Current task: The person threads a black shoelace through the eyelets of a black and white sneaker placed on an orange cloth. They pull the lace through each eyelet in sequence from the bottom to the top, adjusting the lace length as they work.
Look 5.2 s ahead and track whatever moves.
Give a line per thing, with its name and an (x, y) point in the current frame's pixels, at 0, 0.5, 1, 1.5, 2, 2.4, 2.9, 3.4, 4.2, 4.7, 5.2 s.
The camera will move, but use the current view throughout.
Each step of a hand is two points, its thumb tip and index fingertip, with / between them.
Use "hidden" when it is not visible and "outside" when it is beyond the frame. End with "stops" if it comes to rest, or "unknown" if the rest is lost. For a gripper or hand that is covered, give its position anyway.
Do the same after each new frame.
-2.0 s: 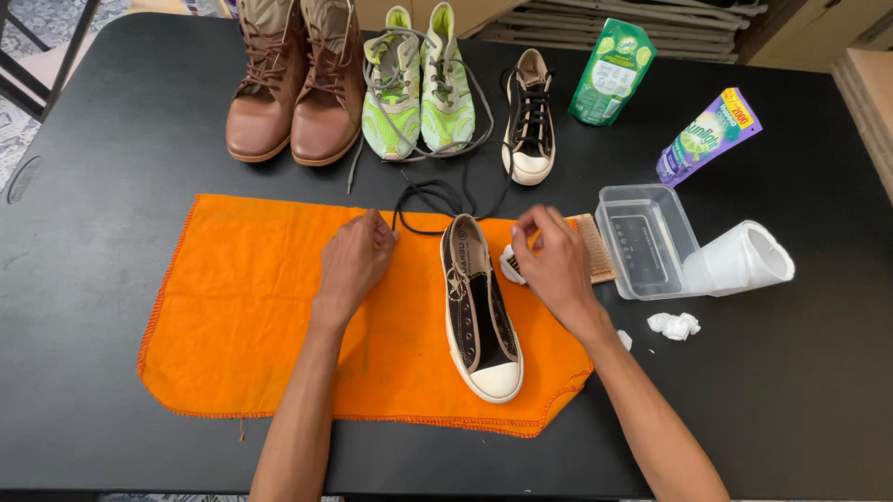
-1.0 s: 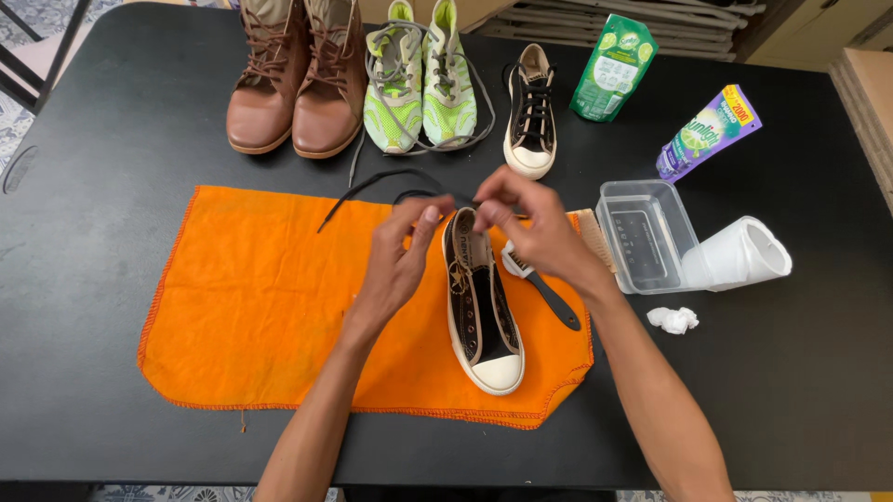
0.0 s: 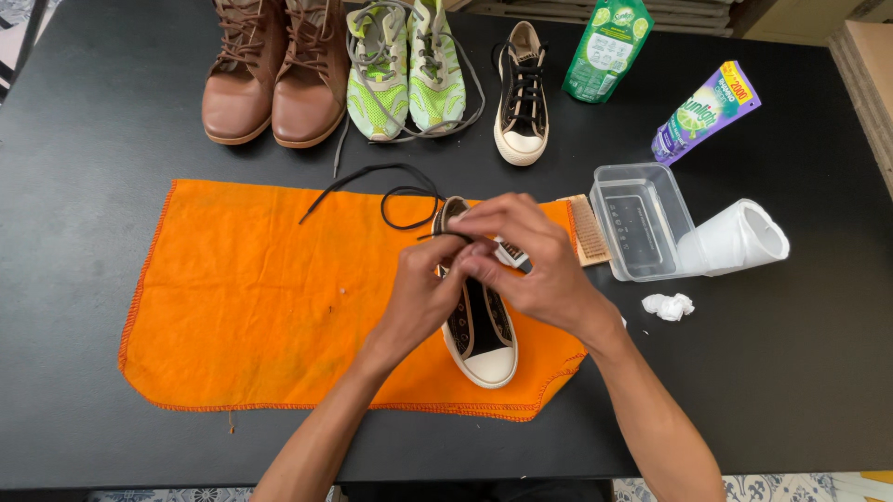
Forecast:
black shoelace: (412, 195) (424, 193) (431, 194) (435, 193) (437, 194) (438, 194) (434, 194) (430, 195) (431, 194) (431, 194) (352, 335)
black and white sneaker: (479, 307) (477, 296) (476, 292) (476, 291) (478, 292) (471, 292) (470, 293) (466, 293) (466, 292) (471, 294) (473, 294)
left hand: (484, 246)/(487, 252) (488, 303)/(472, 305) (497, 331)/(487, 330) (495, 333)/(488, 327) (497, 338)/(491, 331) (479, 337)/(481, 336) (467, 345)/(471, 335) (465, 348)/(455, 337) (454, 350)/(458, 336) (423, 340)/(424, 347) (137, 325)/(139, 337)
right hand: (457, 262)/(452, 227) (593, 202)/(588, 189) (536, 316)/(532, 315) (524, 323)/(518, 321) (513, 327)/(509, 329) (489, 343)/(480, 326) (496, 338)/(483, 334) (483, 337)/(482, 334) (470, 335)/(477, 335) (484, 342)/(496, 326) (484, 344)/(495, 328)

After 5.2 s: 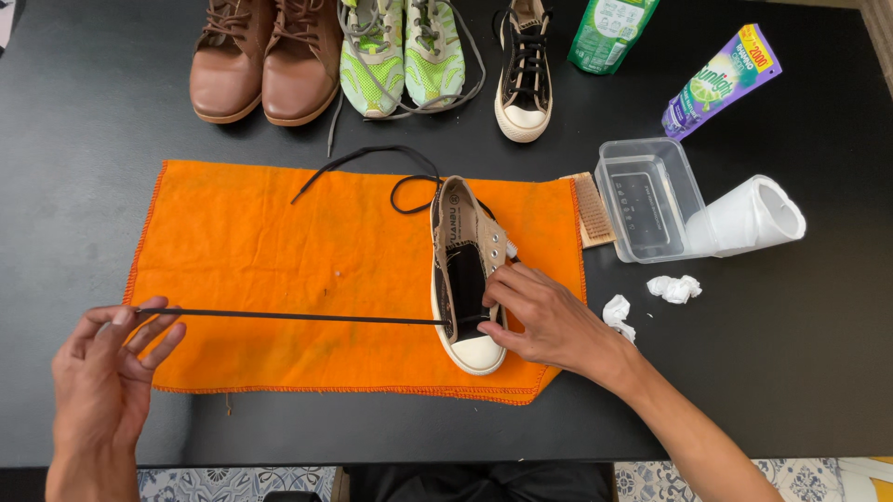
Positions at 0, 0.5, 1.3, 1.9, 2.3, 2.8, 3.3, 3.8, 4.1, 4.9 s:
black shoelace: (349, 318) (372, 284) (432, 214) (434, 214) (436, 215) (442, 206) (431, 230) (433, 231) (411, 300) (372, 290)
white brush with grey handle: (511, 251) (511, 251) (511, 251) (541, 245) (558, 239) (568, 242) stops
left hand: (127, 310)/(130, 321) (293, 242)/(296, 248) (422, 174)/(461, 197) (417, 178)/(444, 199) (420, 181)/(444, 201) (434, 178)/(458, 188) (336, 207)/(316, 191) (436, 302)/(437, 331) (407, 293)/(407, 302) (232, 201)/(241, 199)
right hand: (480, 327)/(491, 311) (486, 210)/(486, 203) (455, 245)/(447, 188) (525, 248)/(523, 220) (547, 230)/(557, 205) (456, 244)/(472, 215) (488, 224)/(498, 226) (472, 300)/(492, 304) (481, 300)/(497, 299) (429, 197)/(457, 197)

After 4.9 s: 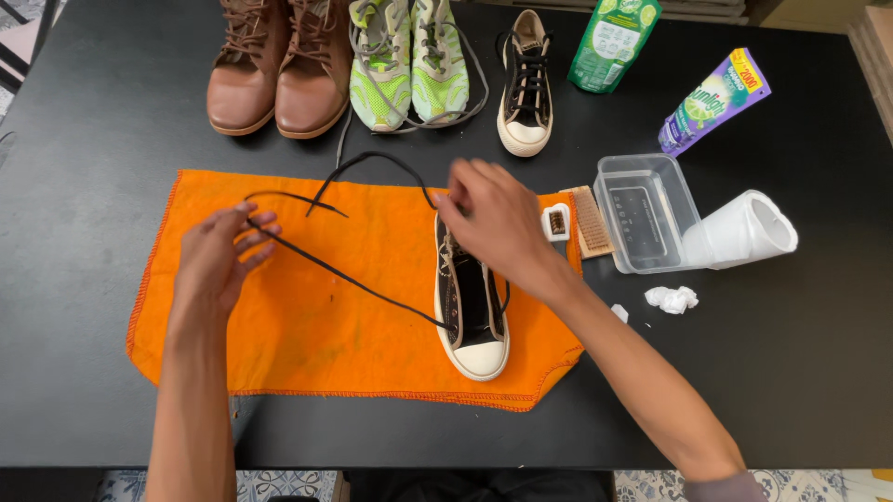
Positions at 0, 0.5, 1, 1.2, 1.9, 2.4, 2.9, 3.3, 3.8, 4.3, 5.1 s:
black shoelace: (377, 294) (405, 277) (423, 262) (426, 215) (387, 310) (354, 288) (356, 288) (430, 270) (436, 292) (428, 319) (425, 342)
left hand: (245, 206)/(253, 205) (312, 112)/(314, 114) (385, 36)/(395, 31) (460, 75)/(463, 74) (319, 204)/(308, 185) (492, 306)/(474, 316) (477, 294)/(472, 309) (445, 241)/(457, 245) (445, 277)/(458, 262) (432, 300)/(443, 296) (437, 313)/(437, 313)
right hand: (434, 205)/(461, 205) (420, 169)/(414, 148) outside (470, 90)/(483, 60) (542, 198)/(545, 198) (479, 219)/(486, 237) (497, 207)/(495, 193) (445, 295)/(438, 285) (461, 252)/(449, 255) (478, 298)/(472, 302) (476, 314)/(478, 315)

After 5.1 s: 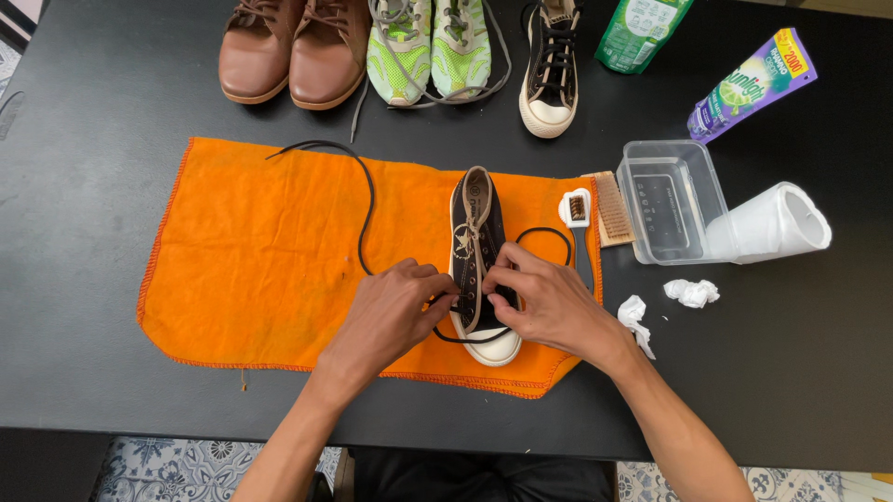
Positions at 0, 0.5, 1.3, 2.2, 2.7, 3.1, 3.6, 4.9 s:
black shoelace: (440, 328) (452, 335) (455, 328) (487, 308) (482, 299) (476, 296) (423, 272) (476, 281)
left hand: (453, 299)/(452, 298) (459, 303)/(458, 304) (433, 288)/(478, 293) (456, 298)/(470, 308) (470, 294)/(475, 296) (463, 296)/(466, 306) (394, 281)/(399, 294) (446, 287)/(454, 287)
right hand: (493, 302)/(495, 302) (487, 306)/(480, 296) (493, 300)/(493, 298) (536, 260)/(528, 247) (509, 345)/(508, 342) (514, 268)/(492, 269) (504, 269)/(485, 275) (570, 273)/(561, 275)

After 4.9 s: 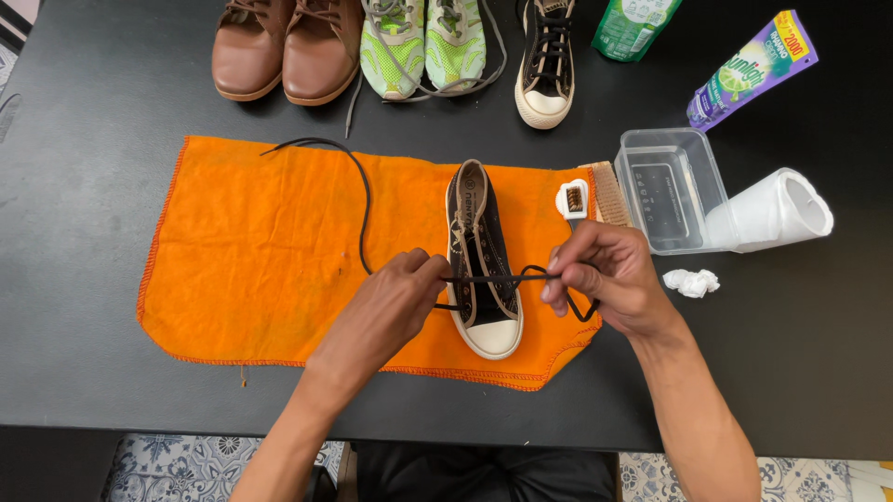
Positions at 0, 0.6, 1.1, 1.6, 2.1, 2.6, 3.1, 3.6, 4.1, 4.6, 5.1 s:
black shoelace: (467, 279) (476, 298) (478, 287) (479, 282) (483, 282) (479, 294) (474, 295) (376, 276) (376, 279) (369, 264) (413, 289)
left hand: (439, 285)/(447, 285) (458, 286)/(460, 287) (465, 288)/(467, 293) (474, 288)/(458, 276) (467, 297)/(459, 303) (456, 299)/(454, 308) (450, 301)/(455, 296) (115, 238)/(120, 239) (178, 240)/(151, 189) (456, 296)/(457, 297) (400, 289)/(389, 302)
right hand: (561, 270)/(553, 272) (500, 279)/(483, 265) (488, 290)/(482, 284) (497, 284)/(491, 281) (499, 285)/(496, 287) (487, 295)/(490, 296) (479, 295)/(481, 296) (505, 278)/(506, 288) (519, 295)/(505, 289) (522, 287)/(505, 282) (522, 284)/(504, 282)

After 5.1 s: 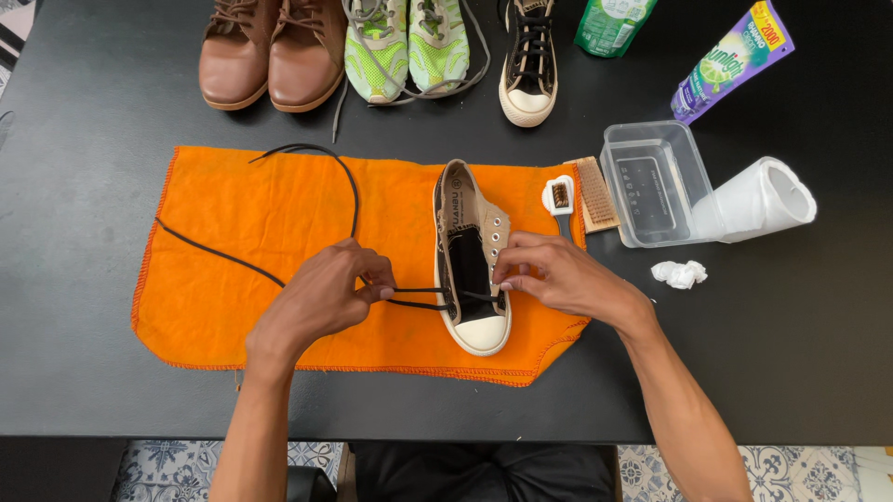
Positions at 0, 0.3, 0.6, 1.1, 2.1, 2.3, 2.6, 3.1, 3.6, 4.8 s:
black shoelace: (398, 290) (392, 283) (384, 277) (379, 253) (397, 276) (370, 280) (360, 285) (397, 255) (382, 247) (380, 250)
left hand: (386, 290)/(374, 303) (385, 284)/(382, 289) (387, 267)/(393, 265) (375, 241)/(386, 244) (330, 204)/(383, 195) (265, 201)/(303, 192) (234, 196)/(271, 197) (445, 279)/(443, 276) (471, 289)/(476, 288) (476, 291)/(482, 295)
right hand: (506, 282)/(488, 280) (503, 286)/(482, 284) (469, 292)/(468, 292) (399, 351)/(362, 328) (425, 317)/(428, 294) (435, 321)/(441, 308) (443, 326)/(447, 317) (485, 262)/(500, 271) (492, 266)/(500, 272) (506, 282)/(502, 280)

